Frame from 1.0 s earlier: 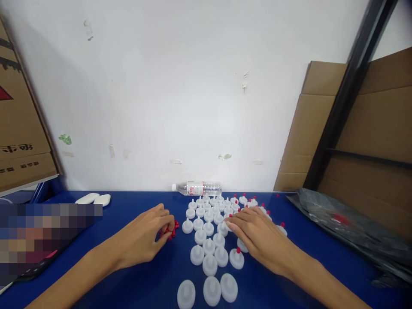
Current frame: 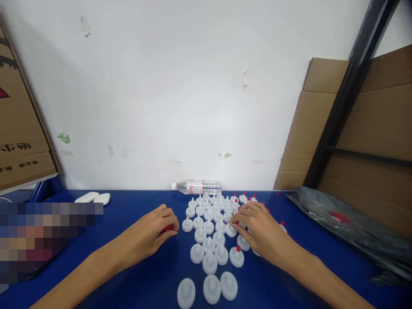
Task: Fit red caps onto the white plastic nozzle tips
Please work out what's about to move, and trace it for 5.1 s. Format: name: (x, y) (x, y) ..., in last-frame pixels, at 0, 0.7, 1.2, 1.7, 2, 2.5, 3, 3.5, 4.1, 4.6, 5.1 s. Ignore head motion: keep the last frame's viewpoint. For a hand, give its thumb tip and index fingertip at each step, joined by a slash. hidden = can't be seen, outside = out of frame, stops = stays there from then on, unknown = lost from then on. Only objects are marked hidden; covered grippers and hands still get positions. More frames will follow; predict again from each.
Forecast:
white plastic nozzle: (229, 285) (229, 285) (227, 287) (224, 242) (216, 256) (217, 255) (219, 262) (220, 239) (241, 290) (252, 264) hidden
white plastic nozzle: (212, 288) (212, 288) (212, 288) (212, 288) (212, 288) (212, 288) (212, 288) (212, 288) (212, 288) (212, 288) (217, 281)
small red cap: hidden hidden (189, 230) hidden hidden hidden (203, 264) (211, 243) (238, 276) hidden hidden
left hand: (174, 230)/(175, 236) (180, 225)/(185, 228) (184, 232)/(193, 230) (194, 245)/(205, 243) (196, 255)/(213, 253) (199, 254)/(211, 254) (201, 264)/(208, 265) (193, 242)/(201, 244) (174, 230)/(177, 236) stops
right hand: (234, 223)/(231, 227) (233, 226)/(230, 232) (231, 301)/(225, 287) (221, 244)/(216, 242) (211, 270)/(208, 249) (214, 272)/(217, 249) (213, 285)/(232, 288) (234, 245)/(211, 242) (239, 287)/(239, 281) (227, 287)/(221, 266) (218, 292)/(216, 284)

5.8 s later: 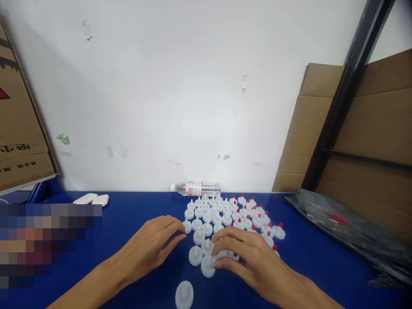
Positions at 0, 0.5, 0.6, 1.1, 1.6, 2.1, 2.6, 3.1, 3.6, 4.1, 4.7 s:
white plastic nozzle: (222, 255) (222, 262) (222, 265) (215, 260) (212, 265) (214, 256) (216, 285) (228, 296) hidden hidden hidden
small red cap: hidden hidden hidden hidden hidden (202, 253) (215, 279) hidden hidden hidden hidden
left hand: (183, 235)/(186, 236) (200, 268)/(211, 262) (200, 271)/(212, 263) (202, 255)/(205, 252) (197, 257)/(198, 271) (197, 252)/(197, 259) (173, 221)/(175, 226) (171, 225)/(171, 232) (168, 232)/(170, 236) stops
right hand: (215, 264)/(212, 260) (208, 300)/(212, 259) (207, 304)/(211, 262) (209, 293)/(208, 254) (213, 277)/(205, 260) (215, 259)/(203, 251) (213, 289)/(214, 282) (222, 293)/(212, 302) (205, 298)/(194, 297) outside outside

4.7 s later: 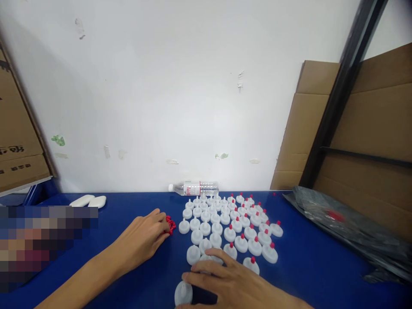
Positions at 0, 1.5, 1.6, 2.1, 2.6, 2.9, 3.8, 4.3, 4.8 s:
white plastic nozzle: (183, 294) (210, 259) (210, 259) (209, 264) (207, 271) (205, 284) (270, 206) hidden hidden
small red cap: hidden hidden hidden hidden (196, 269) (225, 242) (268, 200) hidden hidden
left hand: (166, 230)/(168, 237) (186, 253)/(200, 249) (187, 254)/(201, 251) (193, 260)/(200, 263) (188, 262)/(195, 278) (191, 267)/(192, 287) (173, 228)/(173, 230) (171, 232)/(172, 236) (177, 229)/(177, 234)
right hand: outside (216, 272)/(200, 249) (217, 270)/(200, 245) (213, 273)/(199, 248) (208, 270)/(192, 260) (209, 270)/(190, 265) (270, 199)/(271, 201) (251, 195)/(250, 199) (229, 220)/(223, 224)

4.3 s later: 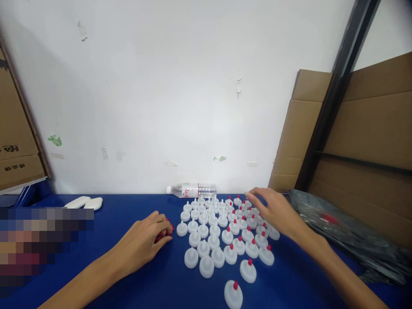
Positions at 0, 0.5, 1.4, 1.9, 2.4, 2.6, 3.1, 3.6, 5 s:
white plastic nozzle: (223, 221) (221, 222) (210, 261) (202, 265) (246, 197) (259, 199) hidden hidden hidden
white plastic nozzle: (223, 213) (223, 213) (223, 213) (223, 213) (223, 213) (223, 213) (223, 213) (223, 214) (204, 252)
small red cap: hidden hidden (193, 255) (191, 262) (242, 189) (256, 192) hidden hidden hidden
left hand: (169, 235)/(169, 238) (175, 232)/(175, 237) (195, 255)/(200, 258) (189, 260)/(187, 282) (167, 217)/(164, 227) (165, 217)/(165, 223) (168, 230)/(170, 232) (168, 231)/(170, 235) (188, 250)/(200, 250)
right hand: (249, 197)/(247, 202) (227, 223)/(220, 227) (208, 271)/(199, 255) (208, 273)/(198, 273) (242, 199)/(238, 194) (251, 195)/(251, 198) (255, 204)/(262, 213) (228, 216)/(220, 211) (214, 258)/(211, 269)

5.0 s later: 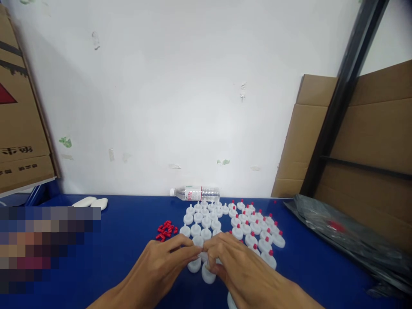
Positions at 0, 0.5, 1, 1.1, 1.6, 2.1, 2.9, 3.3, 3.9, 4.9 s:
white plastic nozzle: (208, 256) (206, 256) (217, 228) (240, 197) (266, 201) hidden hidden hidden hidden hidden
white plastic nozzle: (233, 213) (233, 213) (233, 213) (233, 213) (233, 213) (233, 213) (233, 213) (230, 212) (197, 239) (209, 219)
small red cap: hidden (196, 256) (208, 227) (231, 191) (264, 199) hidden hidden hidden hidden hidden
small red cap: hidden hidden hidden hidden hidden (177, 229) hidden hidden (186, 235) (200, 218)
left hand: (192, 254)/(203, 254) (195, 254)/(196, 262) (181, 232)/(188, 233) (171, 219)/(176, 220) (175, 226)/(177, 230) (176, 229)/(175, 234) (175, 221)/(181, 221) (178, 222)/(181, 224) (187, 235)/(194, 239) (183, 232)/(192, 226)
right hand: (218, 263)/(215, 274) (215, 268)/(216, 283) (230, 233)/(217, 236) (239, 205)/(233, 205) (260, 200)/(261, 196) (255, 200)/(257, 201) (221, 202)/(221, 208) (225, 204)/(223, 208) (198, 250)/(192, 244) (221, 224)/(207, 227)

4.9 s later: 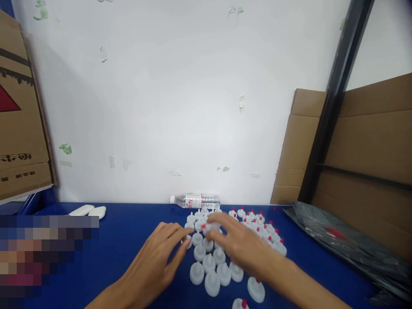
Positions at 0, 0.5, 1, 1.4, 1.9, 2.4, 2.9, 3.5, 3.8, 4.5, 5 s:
white plastic nozzle: (212, 227) (273, 211) (268, 217) hidden hidden hidden hidden hidden hidden hidden hidden
white plastic nozzle: hidden (220, 221) (220, 221) (220, 221) (220, 221) (221, 222) (204, 254) (203, 256) (203, 258) (250, 194) (265, 209)
small red cap: (203, 227) (266, 201) hidden hidden hidden hidden hidden hidden hidden hidden hidden
small red cap: hidden hidden hidden hidden (179, 237) (185, 242) (194, 248) (195, 253) (195, 254) (243, 188) (258, 200)
left hand: (187, 241)/(195, 235) (173, 235)/(180, 229) (174, 239)/(182, 231) (175, 239)/(180, 237) (178, 237)/(181, 241) (184, 237)/(189, 235) (195, 249)/(199, 250) (195, 253)/(198, 256) (196, 254)/(198, 260) (176, 229)/(179, 232) (175, 232)/(179, 232)
right hand: (224, 233)/(211, 236) (265, 209)/(266, 205) (266, 216)/(265, 212) (262, 216)/(264, 214) (229, 215)/(225, 221) (223, 221)/(218, 224) (203, 270)/(210, 266) (204, 270)/(208, 270) (206, 269)/(208, 274) (245, 198)/(239, 193) (255, 207)/(257, 203)

